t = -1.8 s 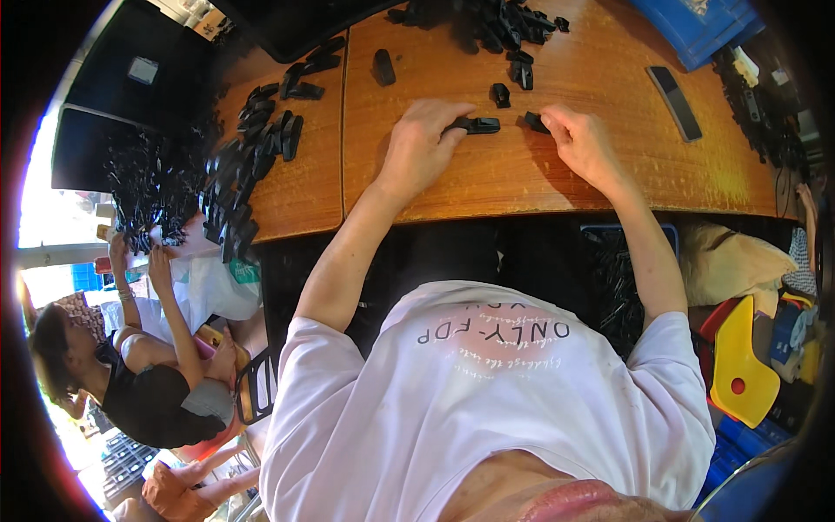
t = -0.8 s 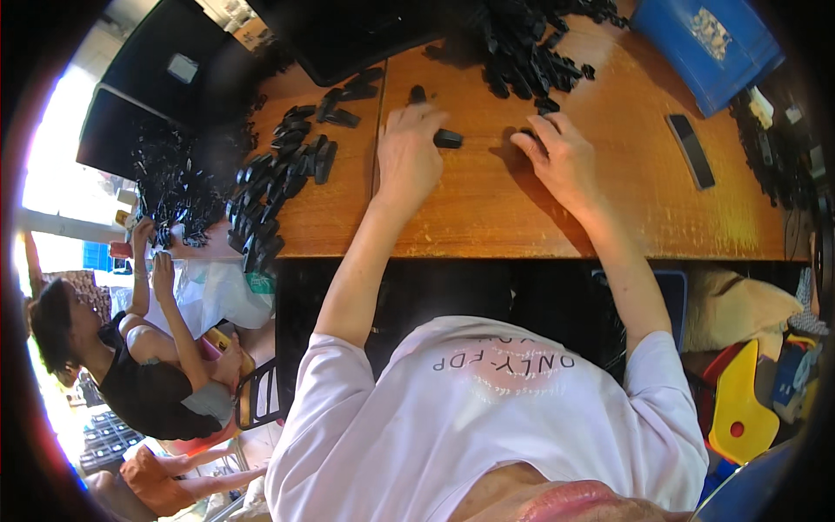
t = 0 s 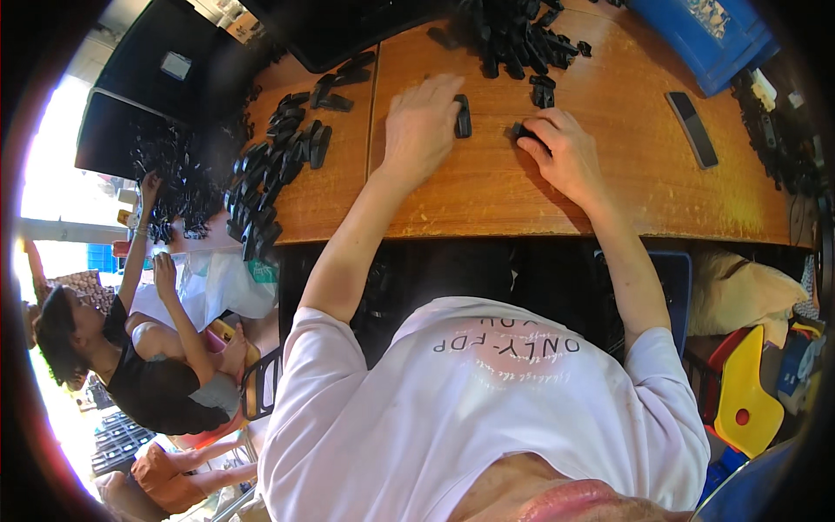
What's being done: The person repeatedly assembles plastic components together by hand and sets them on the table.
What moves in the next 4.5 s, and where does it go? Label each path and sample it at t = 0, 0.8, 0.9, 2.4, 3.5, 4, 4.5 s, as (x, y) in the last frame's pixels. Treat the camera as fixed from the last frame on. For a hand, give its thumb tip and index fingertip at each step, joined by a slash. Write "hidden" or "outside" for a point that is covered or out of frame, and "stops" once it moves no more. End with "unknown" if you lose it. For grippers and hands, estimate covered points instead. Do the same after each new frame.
long black plastic clip body: (462, 116) (485, 147) (487, 147) (399, 104) stops
small black plastic clip piece: (522, 133) (516, 148) (516, 149) hidden hidden hidden hidden
long black plastic clip body: hidden hidden hidden (502, 159) (393, 115) stops
long black plastic clip body: hidden hidden hidden (495, 110) (495, 110) (500, 162) (489, 160)
left hand: (453, 109)/(467, 89) (477, 149)/(491, 124) (478, 148)/(492, 124) (489, 159)/(493, 138) (482, 83)/(485, 68) (482, 167)/(487, 147) (488, 167)/(496, 145)
right hand: (525, 138)/(530, 128) (524, 160)/(527, 145) (521, 159)/(524, 145) (535, 128)/(541, 114) (547, 155)/(541, 141) (548, 162)/(549, 150) (509, 172)/(514, 163)

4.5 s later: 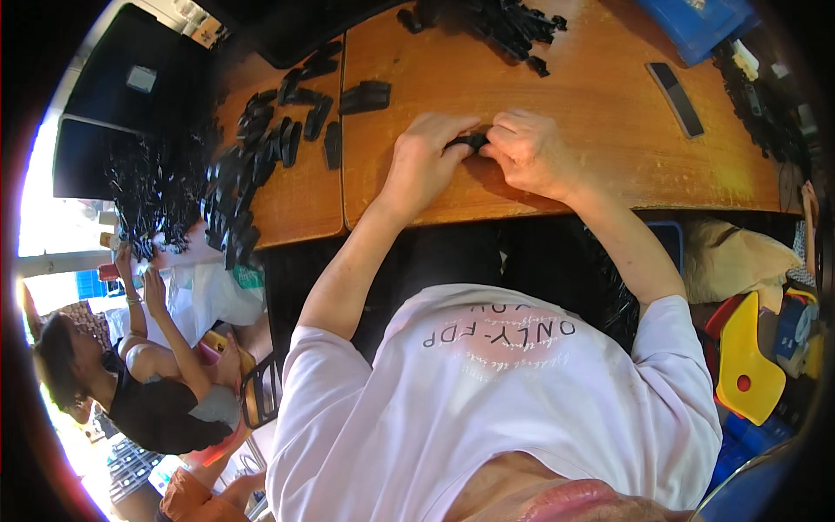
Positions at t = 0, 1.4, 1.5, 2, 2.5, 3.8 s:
long black plastic clip body: (467, 141) (359, 99) stops
long black plastic clip body: hidden (467, 112) (467, 117) (454, 115) (379, 92) (379, 92)
long black plastic clip body: hidden (493, 52) (493, 52) (493, 52) (493, 55) (482, 129)
left hand: (467, 149)/(473, 125) (449, 120)/(462, 98) (453, 122)/(467, 96) (441, 123)/(450, 92) (500, 61)/(495, 37) (477, 135)/(491, 110)
right hand: (489, 152)/(493, 142) (499, 115)/(500, 102) (497, 118)/(496, 105) (485, 107)/(493, 101) (554, 45)/(544, 30) (521, 137)/(524, 128)

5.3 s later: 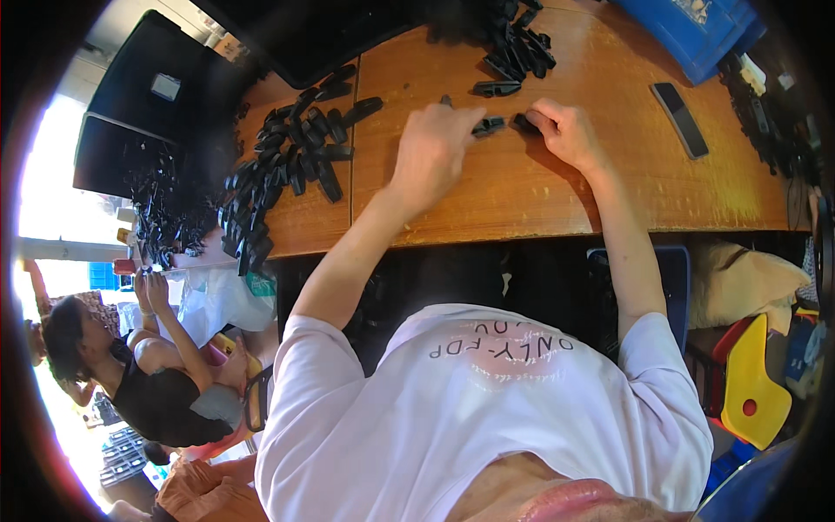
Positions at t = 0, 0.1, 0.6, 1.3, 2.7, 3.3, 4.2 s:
long black plastic clip body: (485, 127) (493, 160) (477, 159) hidden (362, 136) stops
small black plastic clip piece: (524, 124) (528, 124) (506, 156) hidden hidden hidden hidden
long black plastic clip body: (446, 103) (446, 103) (446, 103) (446, 103) (470, 140) (467, 150) (387, 111)
long black plastic clip body: (496, 87) (496, 87) (496, 87) (496, 87) (496, 87) (496, 87) (488, 117)
left hand: (467, 138)/(482, 115) (473, 168)/(488, 144) (470, 166)/(480, 140) (401, 125)/(405, 100) (463, 148)/(468, 120) (468, 156)/(477, 132) (483, 128)/(483, 109)
right hand: (530, 114)/(532, 113) (532, 117)/(536, 113) (519, 166)/(519, 154) (566, 54)/(545, 27) (528, 137)/(535, 123) (486, 162)/(495, 152) (545, 122)/(543, 108)

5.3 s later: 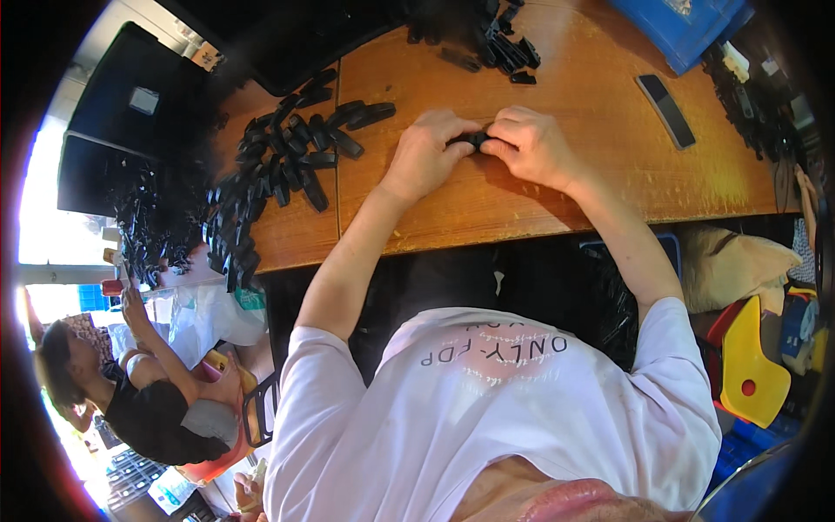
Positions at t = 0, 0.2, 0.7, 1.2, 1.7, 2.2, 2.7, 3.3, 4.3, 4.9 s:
long black plastic clip body: (470, 138) (414, 121) (385, 121) stops
long black plastic clip body: (459, 59) (459, 59) (477, 70) (473, 115) (474, 125) (473, 124) (445, 114) (413, 103) stops
small black plastic clip piece: (522, 78) (523, 76) (506, 108) (505, 102) (495, 118) (502, 124) hidden hidden hidden hidden
long black plastic clip body: hidden hidden hidden hidden hidden hidden hidden (474, 109) (470, 140) (479, 164)
long black plastic clip body: hidden hidden hidden hidden hidden hidden hidden (465, 87) (450, 97) (450, 97)
small black plastic clip piece: hidden hidden hidden hidden hidden hidden hidden (520, 109) (527, 155) (510, 164)
left hand: (469, 147)/(476, 123) (395, 121)/(405, 102) (487, 81)/(474, 64) (463, 119)/(466, 92) (472, 127)/(477, 102) (472, 127)/(478, 104) (436, 77)/(461, 49) (457, 115)/(468, 92) (460, 153)/(463, 131) (474, 169)/(484, 150)
right hand: (490, 147)/(496, 140) (519, 82)/(521, 69) (516, 100)/(515, 88) (511, 111)/(510, 102) (506, 127)/(503, 116) (513, 131)/(517, 126) (542, 71)/(527, 54) (530, 95)/(530, 87) (535, 170)/(531, 163) (522, 173)/(524, 163)

